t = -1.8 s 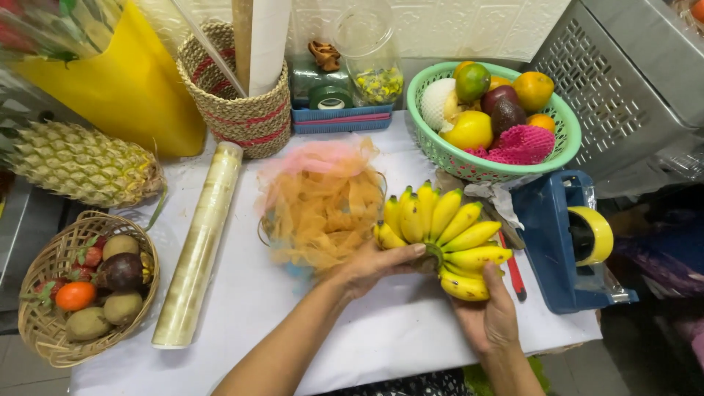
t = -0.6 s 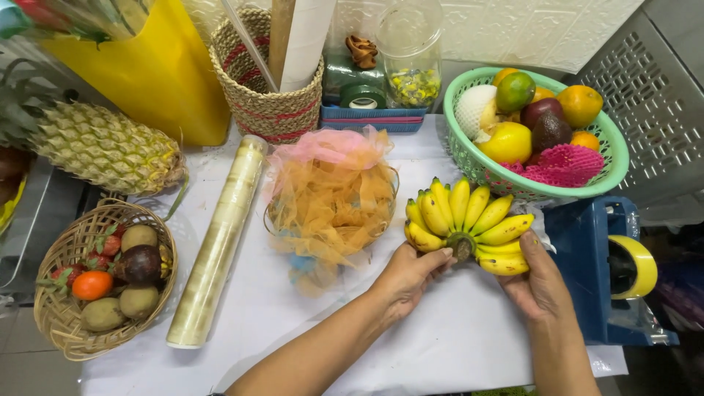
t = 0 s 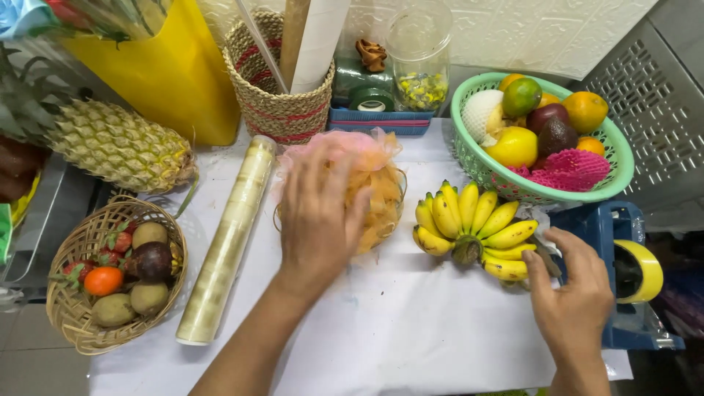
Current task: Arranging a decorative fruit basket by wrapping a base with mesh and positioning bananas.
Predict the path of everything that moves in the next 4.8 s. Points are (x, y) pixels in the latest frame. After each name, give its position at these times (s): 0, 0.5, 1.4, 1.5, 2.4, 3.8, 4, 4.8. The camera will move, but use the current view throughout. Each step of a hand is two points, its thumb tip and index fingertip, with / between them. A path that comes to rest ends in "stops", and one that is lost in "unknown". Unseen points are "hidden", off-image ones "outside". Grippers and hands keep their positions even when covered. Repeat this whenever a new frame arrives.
orange and pink mesh fabric: (352, 192) (344, 217) (338, 229) (339, 228) (358, 204) (356, 200) (355, 201) (358, 207)
left hand: (368, 188)/(349, 153) (349, 200)/(339, 183) (336, 208)/(323, 194) (337, 205)/(324, 190) (345, 196)/(338, 169) (336, 199)/(339, 163) (338, 201)/(340, 164) (359, 215)/(337, 165)
right hand: (531, 255)/(545, 235) (327, 194)/(346, 153) (332, 171)/(345, 167) (337, 171)/(348, 174) (311, 277)/(314, 248) (303, 246)/(308, 243) (316, 255)/(318, 259) (367, 261)/(374, 246)

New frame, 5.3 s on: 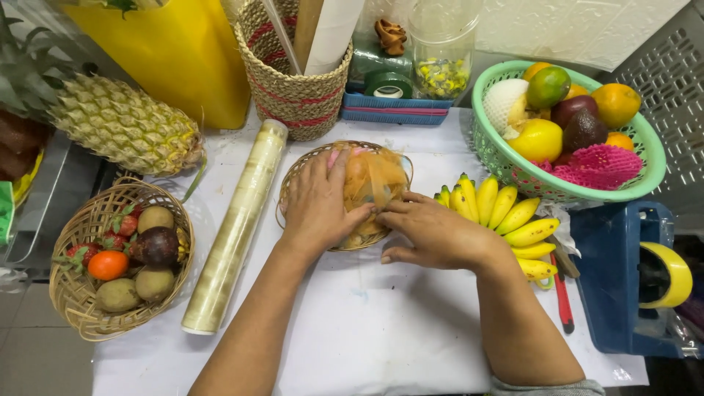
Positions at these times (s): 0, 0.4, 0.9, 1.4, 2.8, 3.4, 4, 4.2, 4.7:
orange and pink mesh fabric: (366, 189) (366, 189) (364, 190) (350, 181) (378, 184) (359, 192) (356, 198) (341, 175) (339, 183)
left hand: (374, 207)/(346, 149) (373, 210)/(347, 149) (370, 210)/(355, 155) (358, 204)/(342, 147) (381, 215)/(351, 169) (372, 223)/(344, 151) (370, 223)/(351, 159) (367, 222)/(351, 179) (368, 225)/(343, 193)
right hand: (377, 257)/(380, 228) (390, 217)/(397, 209) (379, 200)/(389, 184) (330, 181)/(358, 147) (298, 196)/(294, 190) (374, 204)/(368, 177) (354, 173)/(351, 152) (365, 167)/(357, 147) (356, 177)/(330, 151)

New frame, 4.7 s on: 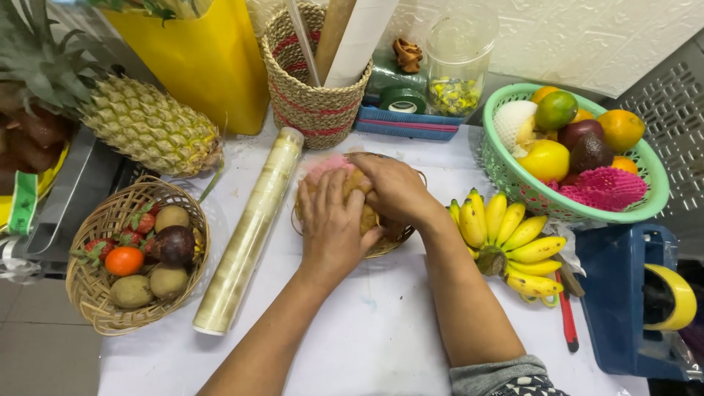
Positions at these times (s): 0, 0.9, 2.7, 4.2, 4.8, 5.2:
orange and pink mesh fabric: (354, 192) (348, 204) (374, 194) (360, 216) (361, 205) (360, 207)
left hand: (380, 235)/(358, 202) (369, 239)/(340, 204) (288, 236)/(295, 231) (363, 233)/(346, 196) (374, 227)/(346, 202) (359, 214)/(342, 204)
right hand: (370, 188)/(347, 161) (355, 197)/(332, 168) (291, 233)/(298, 219) (341, 170)/(334, 167) (370, 180)/(360, 159) (374, 184)/(369, 169)

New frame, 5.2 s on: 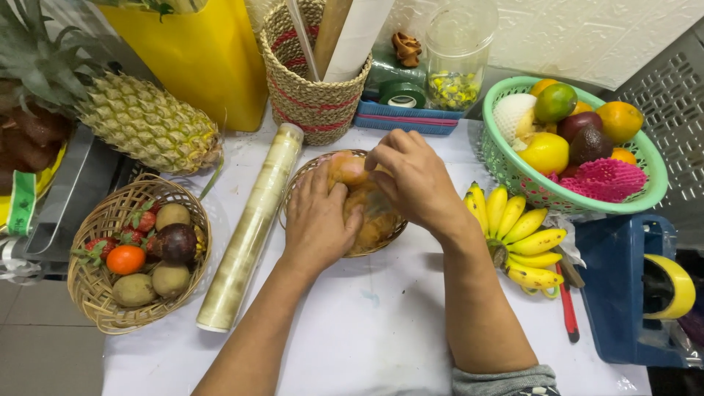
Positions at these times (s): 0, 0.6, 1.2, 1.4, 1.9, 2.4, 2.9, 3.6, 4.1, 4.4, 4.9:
bunch of small yellow bananas: (510, 234) (510, 234) (510, 234) (510, 234) (492, 230) (489, 233) (485, 237) (344, 162) (346, 160) (371, 156) (372, 163)
orange and pink mesh fabric: (361, 202) (359, 203) (367, 200) (367, 201) (368, 199) (367, 200) (372, 206) (372, 233) (368, 242) (371, 237) (368, 236)
left hand: (360, 210)/(343, 200) (357, 210)/(342, 191) (351, 213)/(341, 185) (351, 213)/(341, 187) (349, 212)/(341, 191) (350, 213)/(342, 191) (354, 220)/(348, 200) (361, 217)/(352, 185) (357, 212)/(358, 185) (360, 213)/(356, 189) (360, 230)/(350, 197)
right hand: (374, 180)/(369, 165) (376, 215)/(359, 158) (489, 255)/(499, 235) (475, 278)/(486, 246) (483, 261)/(492, 240) (482, 268)/(484, 248) (481, 271)/(484, 250) (383, 200)/(369, 197) (367, 194)/(357, 187) (363, 195)/(355, 187) (367, 200)/(352, 192)

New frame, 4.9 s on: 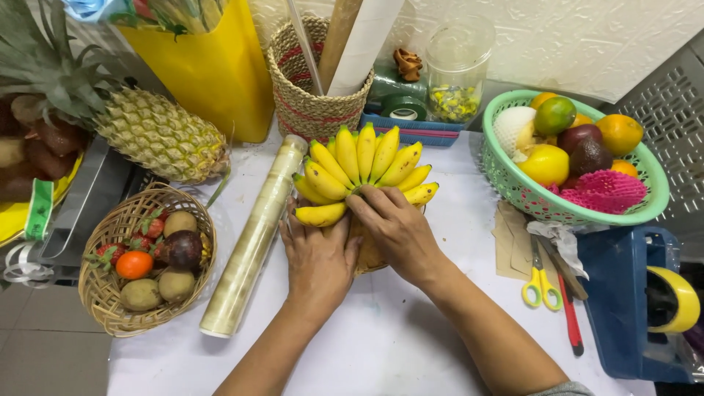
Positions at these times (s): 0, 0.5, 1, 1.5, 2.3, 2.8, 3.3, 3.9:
orange and pink mesh fabric: (366, 244) (358, 243) (353, 240) (360, 244) (360, 246) (359, 243) (359, 240) (351, 234)
left hand: (358, 238)/(349, 207) (359, 253)/(346, 218) (358, 251)/(339, 226) (355, 242)/(348, 226) (383, 266)/(357, 237) (379, 264)/(356, 232) (379, 261)/(355, 230) (377, 254)/(354, 232)

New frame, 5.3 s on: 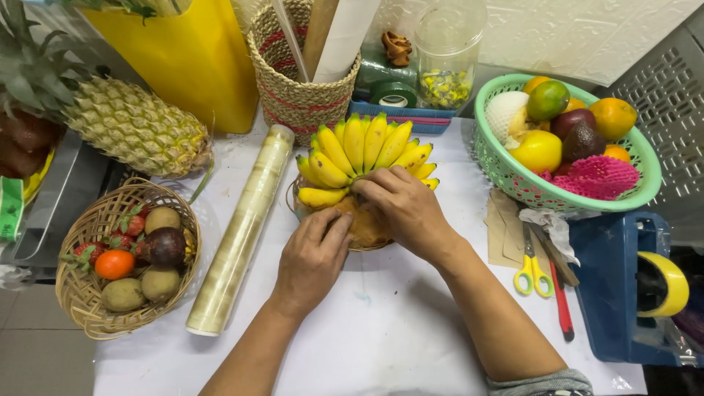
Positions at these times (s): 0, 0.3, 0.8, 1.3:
right hand: (366, 200)/(358, 190) (365, 201)/(366, 207) (360, 200)/(364, 207) (363, 208)/(358, 205)

